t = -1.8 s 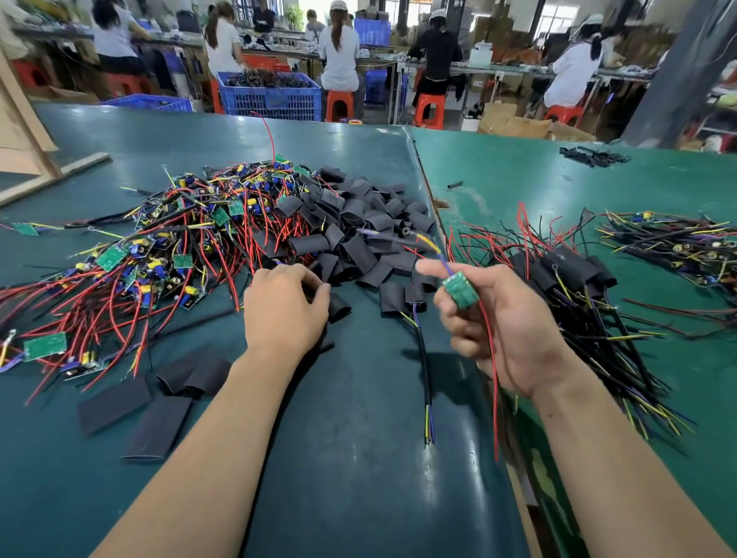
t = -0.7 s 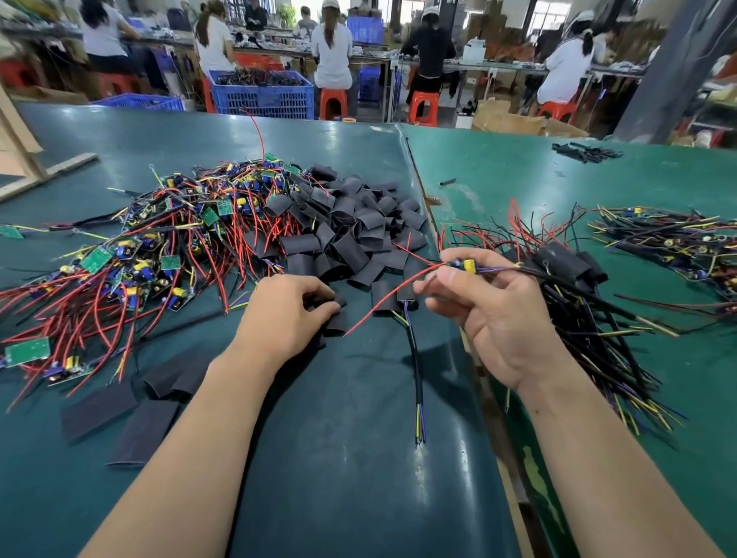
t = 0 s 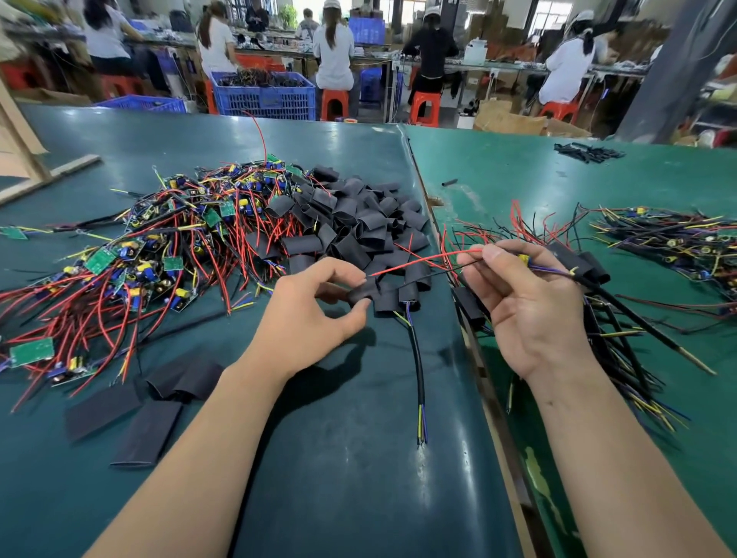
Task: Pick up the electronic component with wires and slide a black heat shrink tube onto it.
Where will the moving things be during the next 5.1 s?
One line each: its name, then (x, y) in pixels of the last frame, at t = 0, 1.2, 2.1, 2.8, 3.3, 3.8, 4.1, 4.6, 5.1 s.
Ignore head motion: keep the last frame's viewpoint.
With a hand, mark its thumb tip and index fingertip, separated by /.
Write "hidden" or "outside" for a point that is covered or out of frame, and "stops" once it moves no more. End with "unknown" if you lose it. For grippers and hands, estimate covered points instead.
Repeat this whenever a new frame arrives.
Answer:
small green circuit board with red wire and black cable: (521, 261) (529, 266) (525, 269) (520, 272) (520, 270) (518, 268) (516, 271) (483, 275) (439, 286)
black heat shrink tube: (363, 292) (371, 297) (373, 302) (367, 291) (363, 282) (360, 277) (360, 276) (392, 299) (394, 316)
left hand: (364, 306)/(361, 285) (365, 305)/(373, 281) (368, 310)/(376, 285) (355, 290)/(361, 265) (347, 275)/(356, 273) (346, 274)/(354, 266) (345, 276)/(354, 266) (379, 304)/(383, 292) (398, 327)/(401, 311)
right hand: (485, 251)/(501, 245) (491, 253)/(508, 246) (487, 259)/(503, 252) (481, 266)/(497, 255) (480, 265)/(496, 253) (480, 262)/(494, 253) (480, 265)/(492, 254) (467, 261)/(467, 258) (431, 282)/(438, 272)

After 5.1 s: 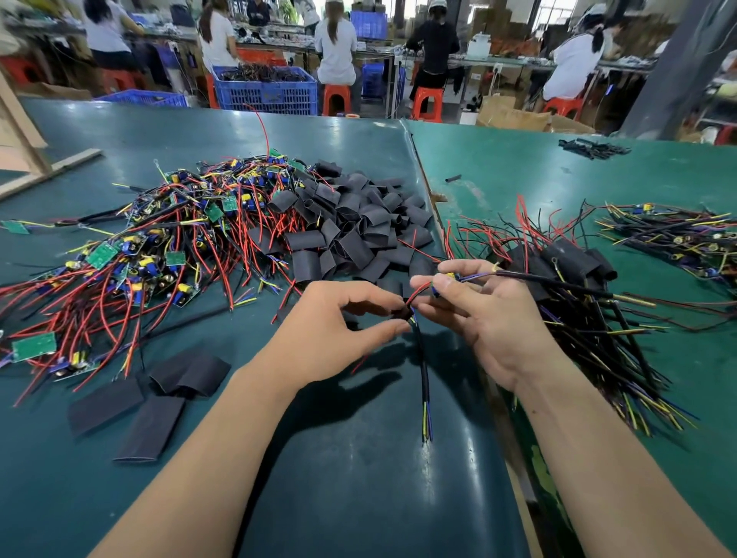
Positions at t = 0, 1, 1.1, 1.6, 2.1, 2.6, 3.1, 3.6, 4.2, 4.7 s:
small green circuit board with red wire and black cable: (444, 282) (419, 284) (418, 283) (415, 283) (409, 291) (404, 294) (414, 285) (415, 276) (415, 278) (566, 252)
black heat shrink tube: (398, 312) (390, 296) (389, 295) (385, 293) (392, 297) (391, 299) (409, 286) (413, 277) (414, 277) (566, 252)
left hand: (402, 323)/(405, 307) (394, 306)/(395, 276) (395, 306)/(395, 275) (393, 305)/(394, 273) (403, 308)/(401, 272) (409, 315)/(392, 252) (392, 301)/(382, 275) (393, 291)/(388, 267) (394, 289)/(392, 277) (376, 282)/(383, 264)
right hand: (436, 278)/(443, 267) (431, 281)/(432, 273) (434, 282)/(430, 276) (432, 283)/(428, 276) (423, 290)/(421, 282) (415, 294)/(413, 283) (430, 286)/(432, 286) (428, 277)/(428, 273) (409, 288)/(402, 302) (527, 249)/(507, 252)

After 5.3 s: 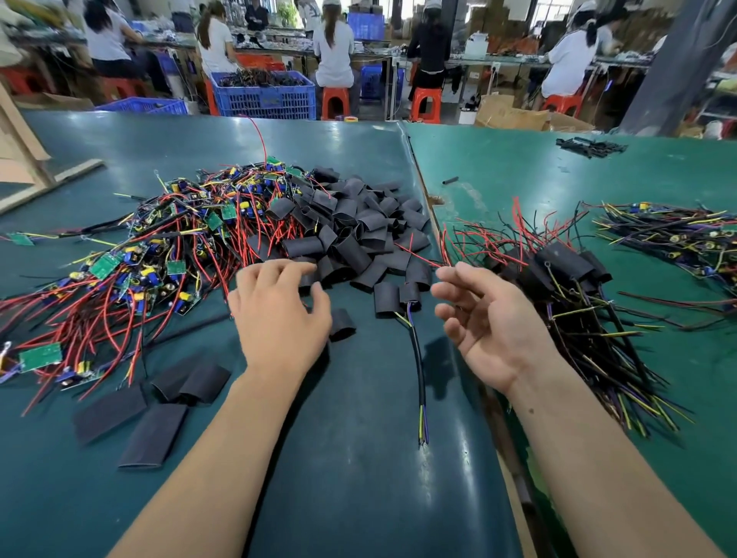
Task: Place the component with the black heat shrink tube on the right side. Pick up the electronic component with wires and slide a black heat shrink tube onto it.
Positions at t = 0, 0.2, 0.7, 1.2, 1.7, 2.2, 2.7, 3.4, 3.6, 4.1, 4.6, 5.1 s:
small circuit board with yellow and blue parts and wires: hidden hidden hidden hidden (352, 287) (398, 270) (350, 268) (402, 281) (420, 268) (412, 299) (473, 269) (501, 263)
black heat shrink tube: (340, 324) (340, 324) (340, 324) (340, 324) (340, 324) (340, 324) (340, 324) (340, 324) (340, 324) (338, 322) (339, 329) (348, 293)
left hand: (313, 282)/(311, 269) (284, 284)/(271, 265) (270, 261)/(263, 279) (247, 252)/(261, 292) (406, 308)/(411, 302) (409, 305)/(381, 357) (347, 251)/(362, 256) (341, 274)/(344, 277) (300, 289)/(299, 288) (320, 327)/(358, 311) (350, 338)/(363, 319) (360, 310)/(362, 265)
right hand: (454, 267)/(439, 275) (458, 267)/(442, 274) (452, 269)/(439, 275) (449, 268)/(437, 273) (406, 307)/(408, 271) (468, 248)/(455, 244) (468, 274)/(444, 235) (405, 312)/(389, 307) (423, 303)/(429, 289) (398, 306)/(401, 313) (431, 277)/(447, 261) (460, 262)/(484, 248)

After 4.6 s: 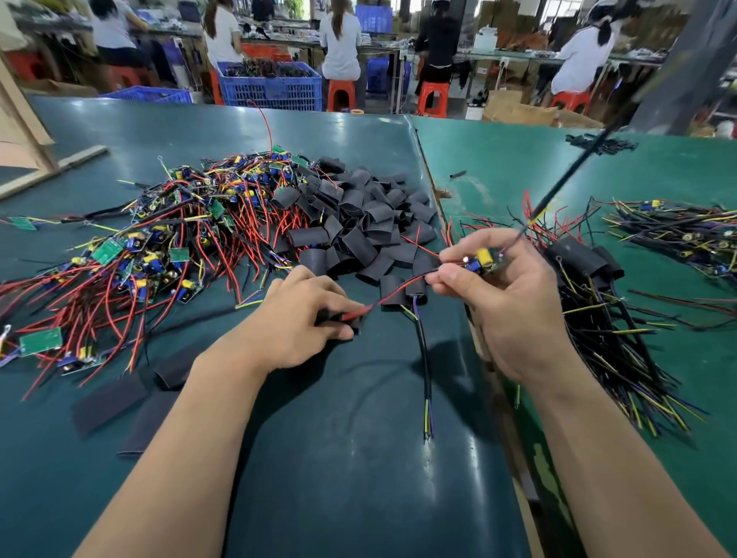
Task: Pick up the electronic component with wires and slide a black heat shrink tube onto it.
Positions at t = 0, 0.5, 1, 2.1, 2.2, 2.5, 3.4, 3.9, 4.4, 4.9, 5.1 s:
small circuit board with yellow and blue parts and wires: (484, 261) (512, 256) (510, 262) (459, 268) (441, 277) (434, 279) (401, 289) stops
black heat shrink tube: (343, 321) (354, 284) (361, 284) (383, 295) (382, 299) (387, 301) (386, 303) (387, 298) (382, 293) (387, 292) (390, 291)
left hand: (354, 330)/(368, 311) (366, 302)/(370, 255) (371, 305)/(375, 263) (393, 314)/(391, 273) (391, 317)/(393, 273) (393, 321)/(398, 278) (402, 323)/(394, 265) (408, 317)/(401, 287) (394, 304)/(390, 277) (386, 309)/(391, 275) (382, 309)/(395, 270)
right hand: (440, 268)/(457, 253) (470, 254)/(495, 240) (470, 260)/(491, 246) (435, 255)/(431, 258) (442, 254)/(424, 257) (438, 261)/(430, 259) (413, 288)/(416, 275) (416, 286)/(418, 278) (416, 298)/(424, 291) (414, 296)/(427, 288) (415, 292)/(429, 280)

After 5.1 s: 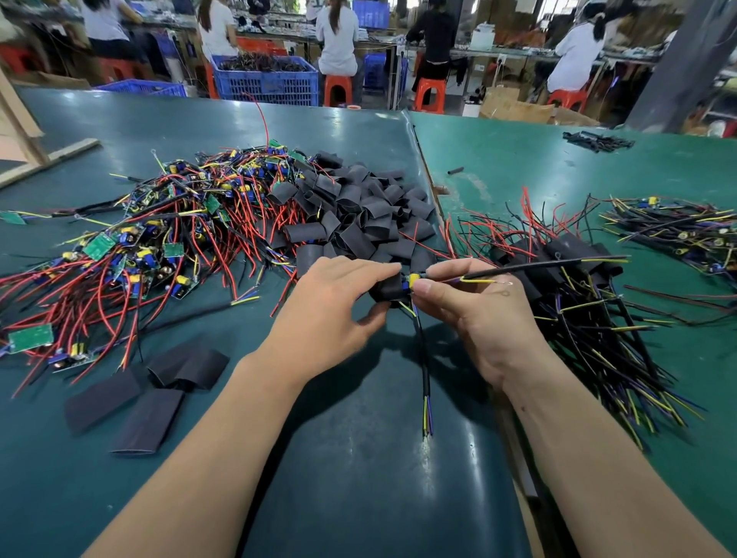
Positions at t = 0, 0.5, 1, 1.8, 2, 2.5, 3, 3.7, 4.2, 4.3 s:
small circuit board with yellow and blue parts and wires: (404, 283) (406, 285) (414, 280) (419, 274) (420, 274) (421, 270) (419, 268) (412, 276) (399, 281) (396, 282)
black heat shrink tube: (389, 288) (395, 289) (407, 283) (415, 275) (418, 275) (418, 271) (416, 269) (410, 277) (397, 282) (394, 283)
left hand: (382, 305)/(395, 266) (400, 303)/(401, 268) (385, 291)/(382, 271) (392, 281)/(389, 246) (393, 283)/(388, 247) (393, 280)/(393, 257) (394, 282)/(387, 247) (417, 305)/(401, 249) (393, 292)/(392, 253) (400, 293)/(395, 253)
right hand: (415, 288)/(429, 276) (415, 288)/(423, 280) (436, 275)/(438, 268) (442, 272)/(435, 266) (445, 270)/(439, 266) (449, 261)/(440, 260) (449, 259)/(434, 258) (431, 255)/(431, 258) (417, 266)/(410, 276) (413, 267)/(410, 275)

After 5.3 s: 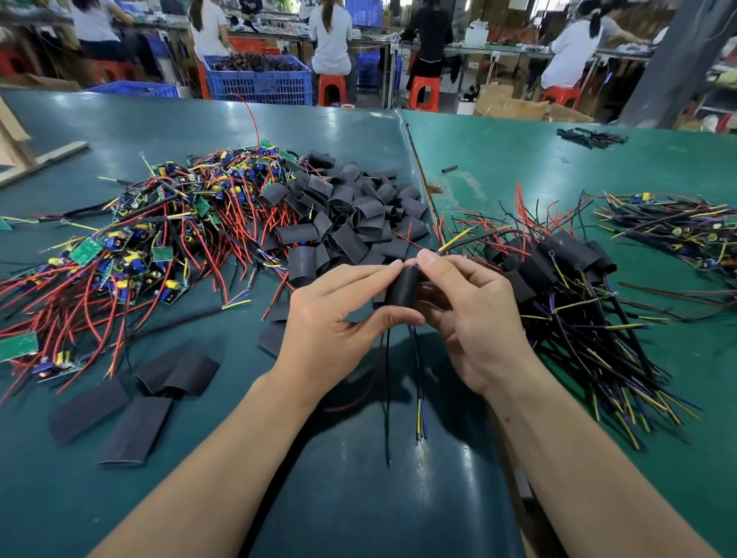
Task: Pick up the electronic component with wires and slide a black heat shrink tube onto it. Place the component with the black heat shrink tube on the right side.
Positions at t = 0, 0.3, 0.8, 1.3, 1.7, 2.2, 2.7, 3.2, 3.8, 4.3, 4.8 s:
small circuit board with yellow and blue parts and wires: (404, 286) (408, 293) (405, 274) (386, 288) (461, 236) (526, 245) stops
black heat shrink tube: (403, 288) (407, 295) (402, 275) (382, 290) (459, 236) (524, 244) stops
small circuit board with yellow-tipped black cable: hidden hidden hidden hidden hidden hidden hidden hidden hidden (376, 303) (378, 263)
left hand: (413, 306)/(395, 260) (417, 316)/(402, 265) (391, 291)/(385, 255) (397, 294)/(390, 257) (397, 275)/(377, 235) (363, 256)/(368, 249) (334, 272)/(329, 266) (267, 279)/(265, 281) (243, 273)/(245, 270) (373, 285)/(389, 294) (382, 270)/(389, 312)
right hand: (417, 255)/(408, 268) (417, 264)/(420, 284) (425, 260)/(423, 266) (402, 276)/(400, 280) (486, 225)/(486, 241) (572, 246)/(543, 245) (510, 233)/(492, 257) (453, 250)/(442, 283) (455, 247)/(443, 284) (382, 321)/(373, 278) (457, 245)/(436, 242)

